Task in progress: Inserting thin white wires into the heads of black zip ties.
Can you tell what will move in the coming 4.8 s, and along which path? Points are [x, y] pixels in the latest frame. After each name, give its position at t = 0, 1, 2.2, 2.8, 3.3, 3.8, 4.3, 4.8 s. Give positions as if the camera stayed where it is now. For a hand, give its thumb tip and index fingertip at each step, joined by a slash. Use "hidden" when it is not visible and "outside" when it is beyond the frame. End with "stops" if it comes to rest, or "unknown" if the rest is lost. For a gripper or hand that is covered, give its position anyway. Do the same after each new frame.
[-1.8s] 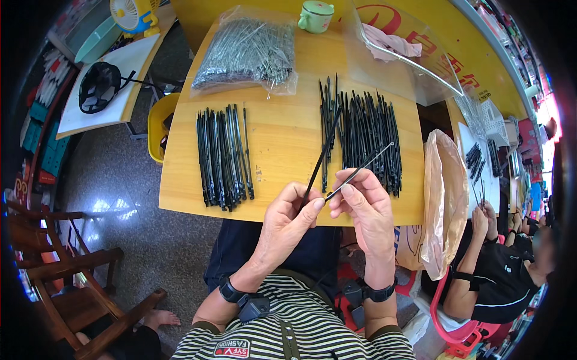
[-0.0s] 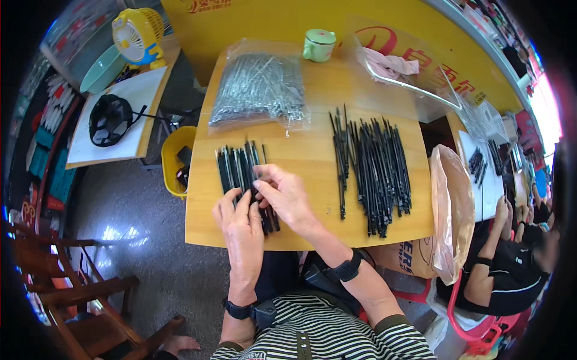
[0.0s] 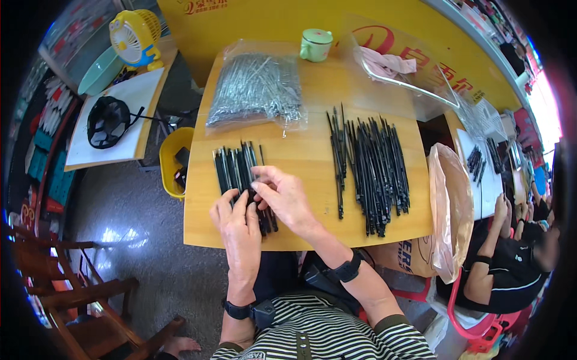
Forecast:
black hinged rib (zip tie): hidden [345, 154] [259, 184] [260, 178] [260, 182] [265, 189] [285, 195] [305, 189]
thin white wire: hidden hidden hidden [287, 129] [288, 154] [286, 160] [292, 165] [385, 183]
left hand: [252, 208]/[245, 195] [322, 218]/[325, 210] [277, 213]/[286, 212] [280, 216]/[288, 216] [278, 221]/[286, 222] [279, 227]/[289, 226] [293, 232]/[301, 230] [316, 236]/[318, 229]
right hand: [258, 186]/[256, 174] [351, 190]/[355, 196] [308, 172]/[306, 177] [290, 138]/[288, 142] [289, 172]/[291, 177] [292, 178]/[289, 178] [297, 198]/[296, 200] [354, 199]/[353, 198]

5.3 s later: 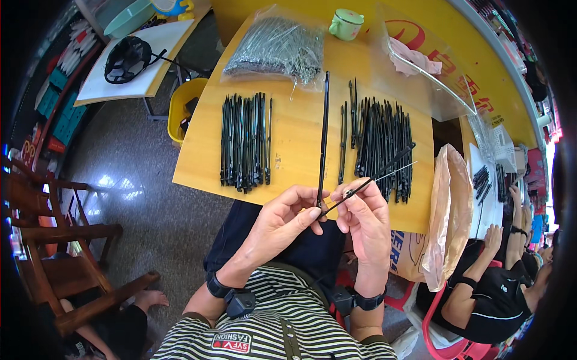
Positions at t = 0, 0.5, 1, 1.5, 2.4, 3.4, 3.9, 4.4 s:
black hinged rib (zip tie): [323, 151] [329, 149] [324, 147] [323, 147] [318, 146] [308, 144] [312, 148] [307, 151]
thin white wire: [379, 178] [366, 174] [360, 175] [352, 176] [351, 177] [352, 173] [368, 168] [369, 163]
left hand: [318, 211]/[324, 196] [318, 215]/[324, 197] [317, 215]/[326, 196] [317, 215]/[326, 198] [316, 211]/[323, 196] [311, 208]/[317, 191] [308, 201]/[310, 191] [313, 197]/[315, 197]
right hand: [352, 193]/[351, 191] [349, 191]/[347, 194] [346, 189]/[344, 195] [343, 190]/[341, 195] [342, 188]/[340, 193] [342, 186]/[341, 187] [351, 181]/[344, 181] [380, 175]/[357, 172]

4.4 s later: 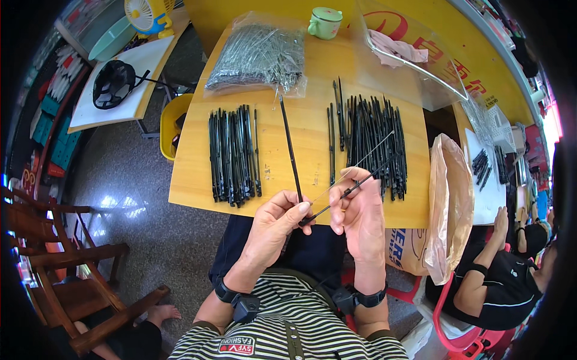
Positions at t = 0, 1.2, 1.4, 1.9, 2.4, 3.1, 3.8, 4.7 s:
black hinged rib (zip tie): [292, 160] [323, 170] [319, 166] [309, 165] [320, 163] [222, 143] hidden hidden
black hinged rib (zip tie): [332, 144] [332, 144] [332, 144] [332, 144] [332, 144] [332, 144] [325, 144] [292, 143]
thin white wire: [356, 166] [355, 168] [352, 165] [350, 163] [344, 160] hidden hidden hidden
left hand: [304, 205]/[306, 204] [318, 204]/[317, 201] [315, 203]/[313, 200] [314, 200]/[312, 197] [310, 197]/[313, 194] [222, 176]/[223, 169] [230, 172]/[222, 159] [296, 185]/[307, 183]
right hand: [368, 177]/[345, 176] [345, 184]/[332, 177] [342, 185]/[330, 175] [332, 185]/[327, 174] [324, 182]/[328, 182] [333, 176]/[341, 169] [329, 175]/[340, 171] [305, 190]/[309, 184]

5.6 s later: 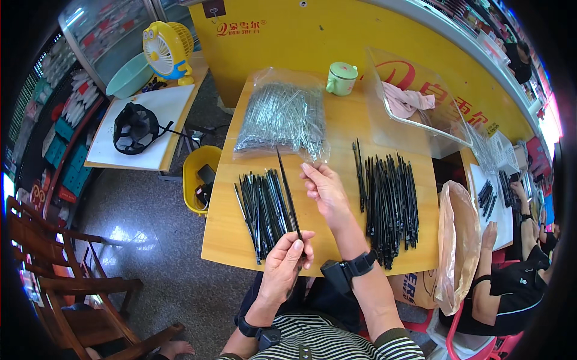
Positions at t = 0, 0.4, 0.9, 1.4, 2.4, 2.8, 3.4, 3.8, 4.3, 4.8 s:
black hinged rib (zip tie): [289, 198] [282, 206] [300, 227] [320, 254] [309, 251] [298, 256] [309, 254] [340, 249] [337, 254] [346, 260]
thin white wire: [302, 155] [303, 179] [335, 200] [374, 226] [366, 225] [374, 243] [369, 234] [377, 235] [364, 228] [364, 228]
left hand: [298, 243]/[310, 234] [298, 244]/[308, 234] [308, 257]/[320, 244] [327, 276]/[334, 251] [325, 276]/[332, 255] [320, 267]/[324, 256] [320, 266]/[324, 264] [330, 267]/[333, 264] [331, 260]/[330, 259] [331, 263]/[328, 264]
right hand: [307, 164]/[306, 169] [306, 198]/[306, 200] [332, 231]/[331, 230] [351, 255]/[350, 255] [347, 251]/[344, 251] [366, 251]/[358, 251] [382, 240]/[363, 235] [368, 241]/[360, 242] [353, 247]/[348, 241] [350, 250]/[347, 244]

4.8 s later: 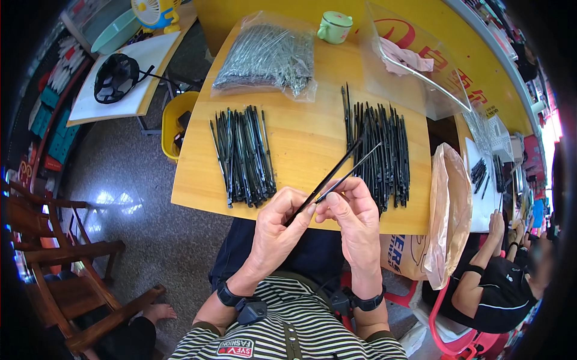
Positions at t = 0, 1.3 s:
black hinged rib (zip tie): [328, 178] [305, 159]

